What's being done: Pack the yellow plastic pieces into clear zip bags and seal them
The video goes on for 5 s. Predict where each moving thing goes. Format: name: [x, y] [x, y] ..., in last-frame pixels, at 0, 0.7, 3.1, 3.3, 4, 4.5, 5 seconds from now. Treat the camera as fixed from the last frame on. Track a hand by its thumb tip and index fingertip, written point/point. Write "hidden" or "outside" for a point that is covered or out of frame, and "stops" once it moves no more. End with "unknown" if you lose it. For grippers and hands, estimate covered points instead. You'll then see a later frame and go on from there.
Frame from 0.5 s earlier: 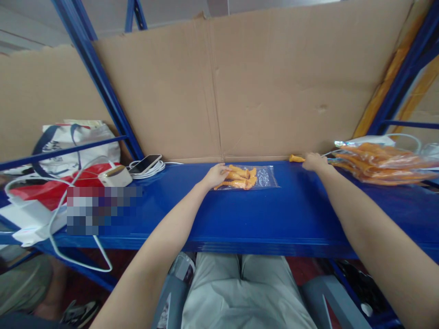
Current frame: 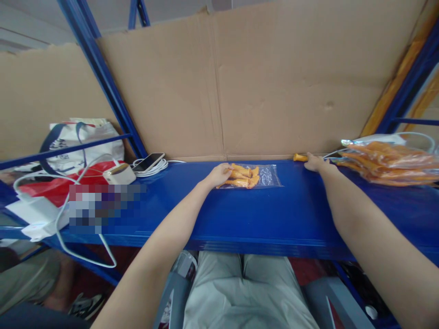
single yellow plastic piece: [300, 158] [290, 170] hidden hidden hidden hidden hidden
right hand: [303, 163]/[306, 152] [300, 174]/[295, 170] [257, 178]/[254, 176] [259, 176]/[255, 171] [259, 178]/[263, 176] [257, 181]/[263, 183] [262, 172]/[264, 177]

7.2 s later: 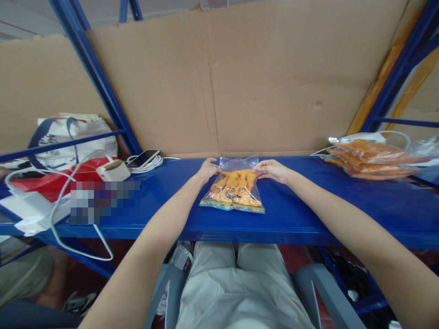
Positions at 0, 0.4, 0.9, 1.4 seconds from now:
left hand: [221, 171]/[218, 160] [220, 171]/[218, 160] [225, 171]/[224, 164] [223, 171]/[225, 169]

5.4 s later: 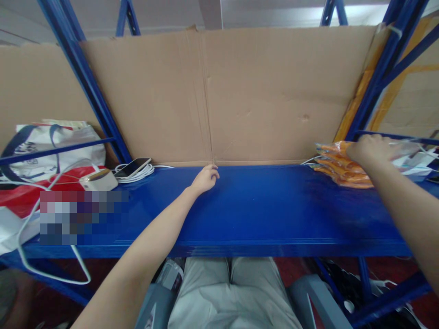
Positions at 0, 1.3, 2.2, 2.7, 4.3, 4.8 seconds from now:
left hand: [213, 176]/[218, 180] [154, 178]/[137, 173] [204, 172]/[199, 168] [204, 182]/[204, 179] stops

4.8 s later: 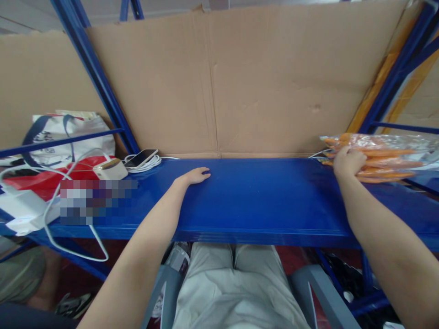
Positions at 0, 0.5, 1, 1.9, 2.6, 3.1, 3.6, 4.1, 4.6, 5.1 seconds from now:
clear zip bag with colorful strip: [367, 143] [355, 144] [291, 154] [253, 166] [249, 164] [247, 164] [244, 164] [242, 160] stops
bunch of yellow plastic pieces: [354, 142] [344, 144] [283, 159] [251, 167] [248, 164] [247, 163] [244, 163] stops
left hand: [210, 175]/[210, 169] [210, 174]/[210, 169] [210, 174]/[209, 169] [233, 178]/[238, 173] [232, 171]/[233, 174] [231, 175]/[234, 168] [225, 173]/[232, 169] [230, 163]/[230, 155] [236, 166]/[238, 157] [230, 159]/[230, 158]
right hand: [347, 150]/[343, 153] [326, 146]/[317, 151] [295, 150]/[287, 161] [260, 181]/[251, 170] [261, 169]/[252, 165] [250, 179]/[248, 169] [251, 178]/[249, 168] [252, 169]/[246, 167] [259, 158]/[255, 160] [255, 163]/[253, 163]

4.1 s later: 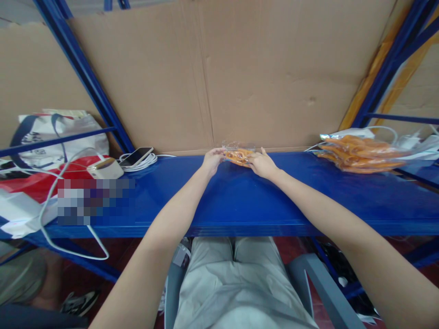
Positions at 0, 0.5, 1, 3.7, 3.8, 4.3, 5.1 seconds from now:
left hand: [226, 158]/[226, 151] [232, 161]/[234, 152] [226, 155]/[226, 154] [234, 156]/[235, 155] [234, 154]/[236, 155] [234, 153]/[234, 155] [235, 149]/[235, 151]
right hand: [249, 164]/[242, 162] [255, 153]/[251, 155] [251, 158]/[249, 158] [250, 149]/[253, 150] [252, 148]/[254, 150] [248, 149]/[251, 148] [248, 145]/[247, 148]

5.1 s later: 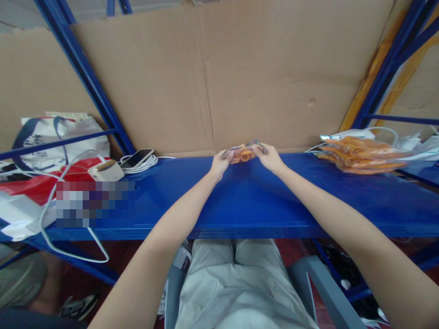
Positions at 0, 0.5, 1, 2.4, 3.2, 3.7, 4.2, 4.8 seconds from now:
clear zip bag with colorful strip: [244, 152] [248, 146] [242, 129] [241, 153] [241, 149] [241, 146] [241, 148] [246, 150]
left hand: [236, 150]/[236, 152] [239, 151]/[241, 150] [240, 148]/[235, 129] [221, 143]/[226, 151] [225, 149]/[225, 156] [219, 148]/[222, 155] [219, 143]/[219, 152] [220, 144]/[221, 149]
right hand: [248, 146]/[248, 149] [261, 134]/[255, 136] [267, 143]/[258, 119] [256, 142]/[260, 151] [259, 139]/[260, 148] [260, 138]/[259, 147] [259, 138]/[255, 148] [264, 133]/[262, 146]

